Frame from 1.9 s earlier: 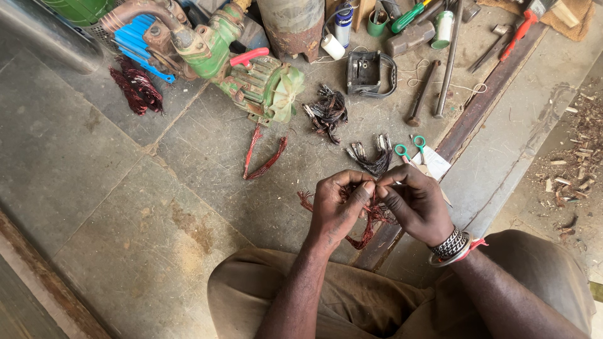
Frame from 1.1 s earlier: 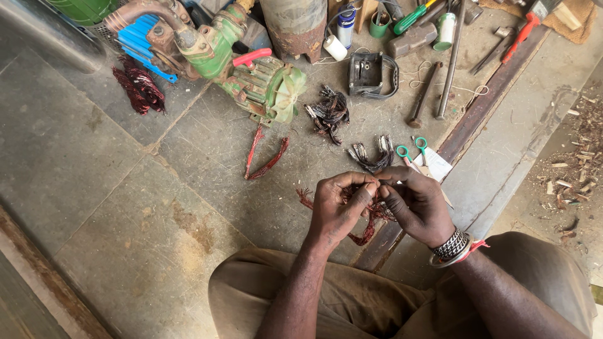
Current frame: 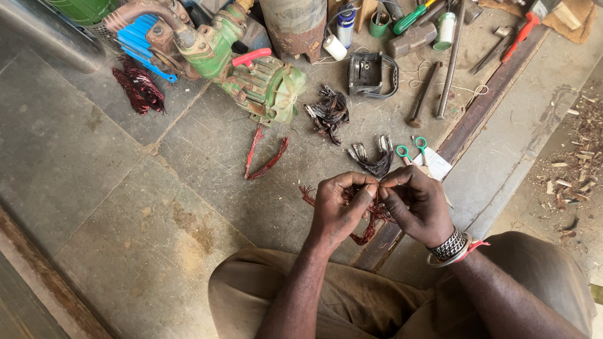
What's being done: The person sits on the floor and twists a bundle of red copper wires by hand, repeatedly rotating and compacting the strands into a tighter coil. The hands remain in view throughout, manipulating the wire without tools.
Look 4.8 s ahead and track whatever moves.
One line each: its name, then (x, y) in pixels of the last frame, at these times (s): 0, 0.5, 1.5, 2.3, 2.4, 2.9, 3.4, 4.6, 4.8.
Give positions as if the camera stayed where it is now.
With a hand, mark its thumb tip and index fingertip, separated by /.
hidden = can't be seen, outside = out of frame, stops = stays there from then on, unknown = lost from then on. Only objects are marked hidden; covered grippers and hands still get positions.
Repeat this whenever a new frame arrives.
left hand: (372, 189)/(376, 188) (370, 192)/(374, 190) (373, 192)/(375, 191) (370, 196)/(372, 179) (369, 196)/(370, 176) (355, 180)/(349, 170) (357, 183)/(350, 169) (366, 189)/(365, 171) (361, 186)/(360, 169)
right hand: (383, 193)/(386, 187) (384, 194)/(380, 186) (387, 197)/(385, 181) (391, 190)/(392, 182) (395, 191)/(395, 183) (387, 192)/(386, 182) (376, 214)/(377, 192) (385, 193)/(385, 192) (384, 195)/(385, 196)

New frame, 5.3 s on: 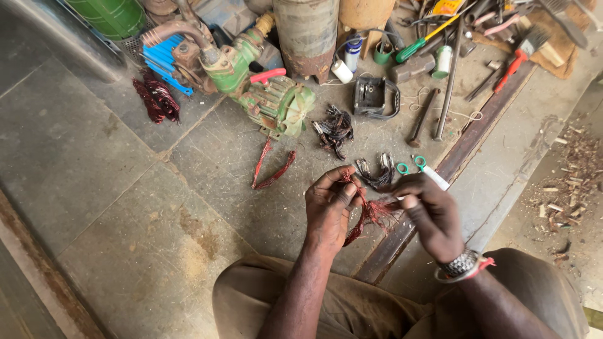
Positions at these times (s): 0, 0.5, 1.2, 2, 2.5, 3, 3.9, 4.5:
frayed red copper wire bundle: (366, 203) (356, 196) (362, 200) (375, 207) stops
left hand: (353, 185)/(351, 169) (341, 178)/(339, 159) (348, 182)/(346, 161) (367, 190)/(367, 178) (372, 189)/(361, 158) (367, 187)/(353, 153) (367, 192)/(353, 157) (366, 194)/(356, 160)
right hand: (407, 199)/(395, 196) (507, 220)/(506, 209) (501, 216)/(501, 201) (380, 198)/(375, 190) (381, 199)/(380, 194) stops

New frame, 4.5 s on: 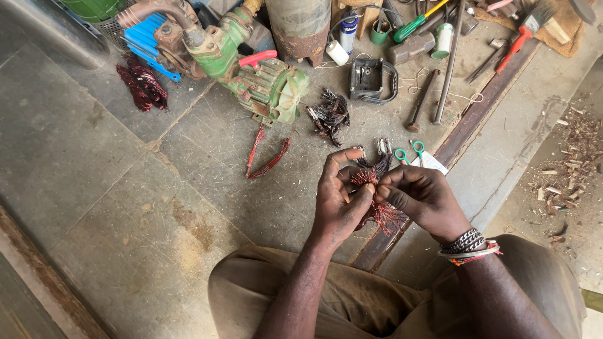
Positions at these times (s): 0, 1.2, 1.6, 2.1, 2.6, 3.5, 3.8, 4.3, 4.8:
left hand: (369, 188)/(358, 153) (366, 185)/(354, 153) (367, 188)/(356, 155) (367, 188)/(356, 154) (369, 189)/(358, 155) (366, 188)/(357, 155) (368, 179)/(357, 155) (363, 181)/(332, 138) (366, 184)/(341, 142)
right hand: (386, 193)/(381, 189) (388, 195)/(384, 189) (383, 193)/(381, 190) (384, 198)/(380, 184) (381, 194)/(380, 188) (385, 192)/(380, 186) (386, 190)/(379, 179) (381, 195)/(384, 163) (384, 196)/(386, 173)

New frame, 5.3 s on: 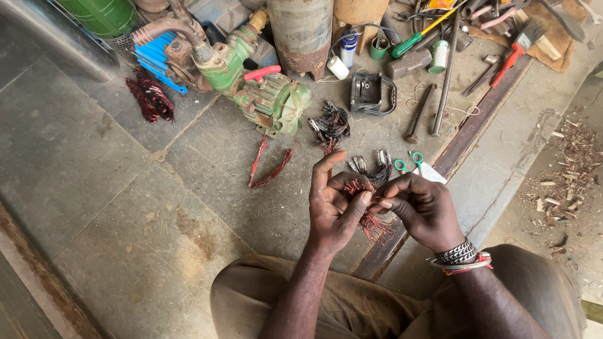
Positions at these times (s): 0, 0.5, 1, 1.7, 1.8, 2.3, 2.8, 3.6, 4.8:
right hand: (384, 203)/(387, 197) (380, 209)/(390, 194) (381, 208)/(383, 187) (382, 209)/(390, 194) (381, 209)/(392, 198) (382, 209)/(392, 188) (382, 209)/(391, 186) stops

